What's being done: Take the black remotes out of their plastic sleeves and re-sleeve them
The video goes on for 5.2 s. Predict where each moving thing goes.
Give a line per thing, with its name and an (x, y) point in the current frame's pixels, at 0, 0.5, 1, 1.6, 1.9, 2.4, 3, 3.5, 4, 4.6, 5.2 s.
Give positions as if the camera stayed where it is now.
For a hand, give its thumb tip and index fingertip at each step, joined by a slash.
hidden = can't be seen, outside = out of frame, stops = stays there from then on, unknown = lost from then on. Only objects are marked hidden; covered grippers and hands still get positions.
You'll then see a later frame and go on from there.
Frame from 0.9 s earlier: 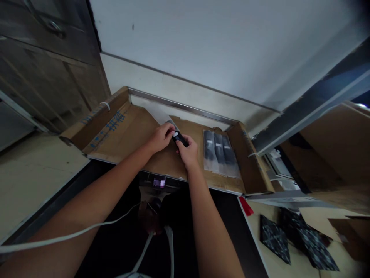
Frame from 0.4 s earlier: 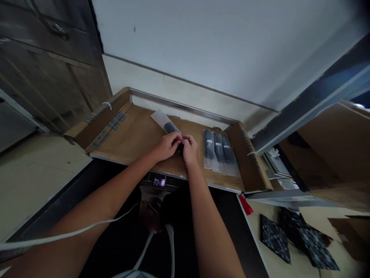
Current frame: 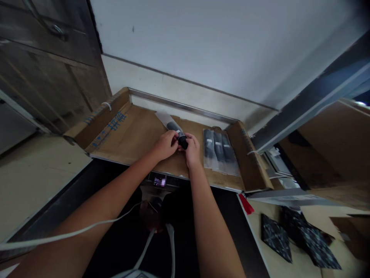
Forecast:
black remote with white label: (177, 134) (175, 132) (173, 132) (172, 131) (171, 129) (167, 128) (164, 131) (163, 130) (166, 132) (173, 124) (175, 127)
translucent plastic sleeve: (169, 124) (166, 122) (166, 123) (167, 124) (167, 125) (166, 128) (164, 131) (163, 130) (166, 134) (174, 128) (175, 132)
left hand: (176, 141)/(179, 138) (173, 139)/(174, 137) (168, 137)/(169, 136) (170, 138)/(170, 138) (170, 139)/(170, 139) (171, 144)/(172, 144) (172, 149)/(173, 149) (172, 151)/(173, 151) (163, 139)/(165, 142) (174, 125)/(165, 121) (173, 122)/(172, 125)
right hand: (187, 139)/(184, 134) (185, 140)/(182, 133) (179, 144)/(178, 134) (176, 142)/(179, 133) (175, 141)/(177, 136) (175, 142)/(178, 137) (176, 147)/(173, 142) (176, 147)/(173, 145) (183, 144)/(177, 141) (187, 141)/(183, 136) (176, 141)/(177, 141)

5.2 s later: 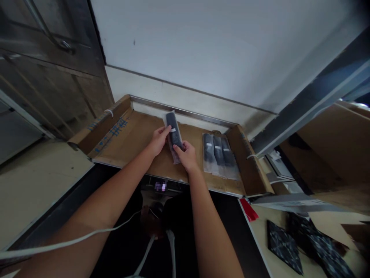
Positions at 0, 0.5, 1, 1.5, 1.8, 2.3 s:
black remote with white label: (175, 132) (175, 135) (172, 136) (173, 137) (177, 139) hidden
translucent plastic sleeve: (175, 137) (174, 142) (173, 142) (174, 143) (178, 145) hidden

